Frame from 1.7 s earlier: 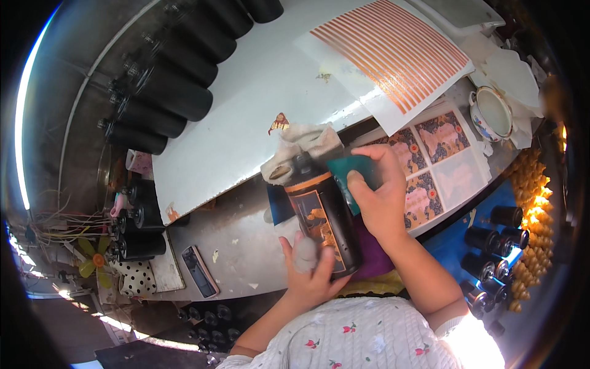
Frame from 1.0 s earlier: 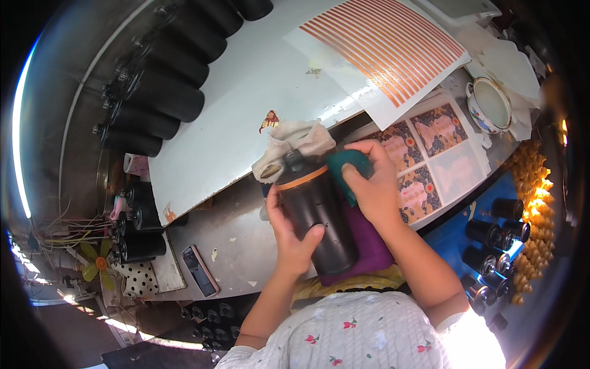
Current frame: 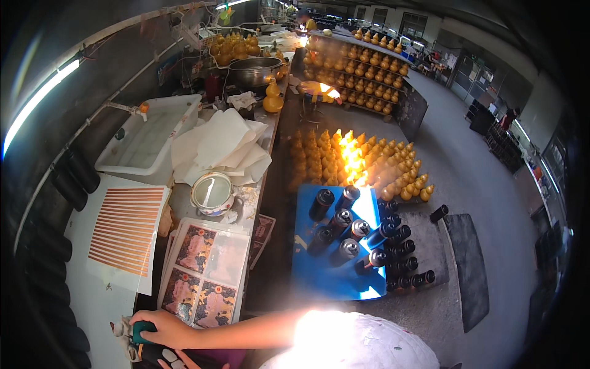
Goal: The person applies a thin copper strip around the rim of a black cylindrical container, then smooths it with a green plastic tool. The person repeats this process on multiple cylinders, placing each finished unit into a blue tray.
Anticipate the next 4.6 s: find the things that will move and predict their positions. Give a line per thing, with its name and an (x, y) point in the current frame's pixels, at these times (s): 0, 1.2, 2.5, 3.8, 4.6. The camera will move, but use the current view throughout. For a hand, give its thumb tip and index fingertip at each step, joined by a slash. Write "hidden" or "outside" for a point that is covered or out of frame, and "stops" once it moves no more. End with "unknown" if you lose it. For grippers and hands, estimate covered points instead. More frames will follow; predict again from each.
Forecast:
black cylindrical bottle with decorated label: (161, 356) (182, 356) (172, 364) stops
green plastic scraper: (143, 331) (187, 296) outside (260, 295) (262, 286)
thin copper strip: hidden hidden outside (223, 342) (227, 328)
left hand: (218, 363)/(174, 350) (231, 365)/outside outside/(193, 356) outside (261, 358)/(228, 355)
right hand: (144, 333)/(134, 320) (162, 273)/(160, 262) (201, 361)/(199, 356) (230, 281)/(233, 281) (233, 273)/(231, 272)

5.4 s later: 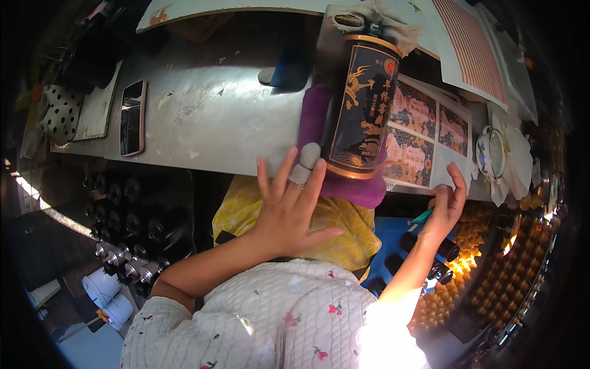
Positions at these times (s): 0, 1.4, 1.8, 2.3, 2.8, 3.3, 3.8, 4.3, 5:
green plastic scraper: (421, 219) (384, 216) (389, 219) (387, 226) (381, 216) (375, 217) (376, 220) (374, 218) (380, 221)
left hand: (340, 232)/(316, 161) (340, 226)/(332, 172) (341, 222)/(341, 173) unknown
right hand: (436, 187)/(445, 166) (381, 173)/(389, 177) (381, 175)/(385, 173) (382, 180)/(390, 184) (375, 173)/(381, 175) (370, 174)/(373, 174) (377, 173)/(372, 174) (362, 173)/(369, 173) (369, 176)/(378, 179)

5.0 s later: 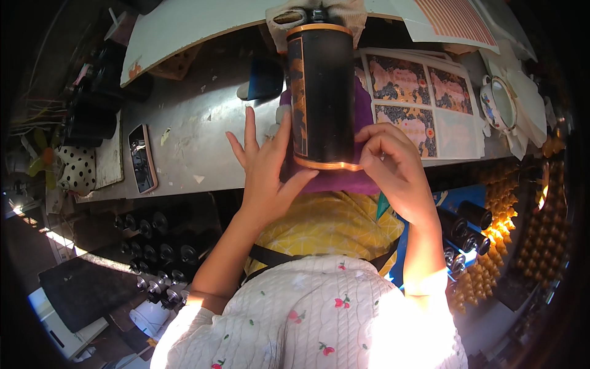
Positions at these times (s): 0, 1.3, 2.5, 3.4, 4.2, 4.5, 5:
green plastic scraper: (383, 205) (383, 205) (383, 208) (368, 208) hidden hidden hidden
thin copper strip: (330, 166) (339, 163) (338, 165) (324, 166) (318, 167) stops
left hand: (317, 172)/(282, 113) (338, 168)/(336, 115) (338, 211)/(319, 167) (327, 162)/(290, 94) (326, 211)/(289, 155) (327, 211)/(289, 155) (328, 208)/(322, 167)
right hand: (360, 162)/(371, 162) (357, 164)/(366, 161) (363, 163)/(369, 165) (353, 161)/(360, 160) (349, 189)/(345, 160) (348, 189)/(345, 162) (348, 191)/(351, 157)

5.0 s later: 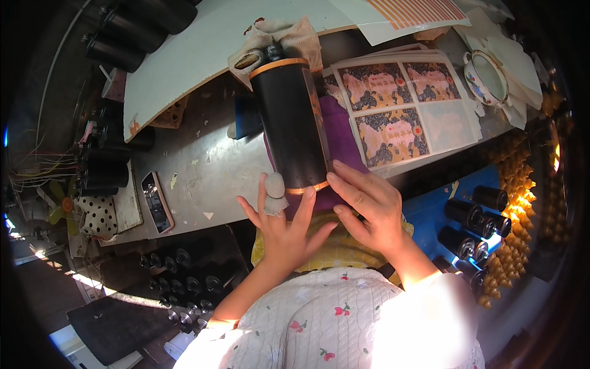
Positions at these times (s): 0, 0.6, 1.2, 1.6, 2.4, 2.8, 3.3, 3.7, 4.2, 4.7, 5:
green plastic scraper: hidden hidden hidden hidden hidden hidden hidden hidden (383, 167) (347, 179) (349, 181)
thin copper strip: (307, 189) (311, 189) (311, 189) (313, 188) (318, 188) (318, 187) (319, 187) (319, 187) (315, 187) (309, 190) (314, 188)
left hand: (330, 224)/(313, 188) (333, 225)/(314, 188) (333, 227)/(317, 193) (323, 227)/(289, 187) (327, 222)/(296, 186) (333, 223)/(301, 184) (336, 230)/(312, 199) (333, 227)/(300, 190) (318, 197)/(286, 158) (318, 186)/(272, 128) (321, 189)/(280, 130)
right hand: (341, 206)/(333, 176) (338, 208)/(329, 180) (338, 208)/(329, 181) (333, 214)/(319, 193) (341, 209)/(337, 174) (342, 209)/(341, 171) (344, 209)/(340, 172) (342, 210)/(337, 173) (388, 168)/(392, 137) (345, 184)/(353, 158) (347, 185)/(354, 161)

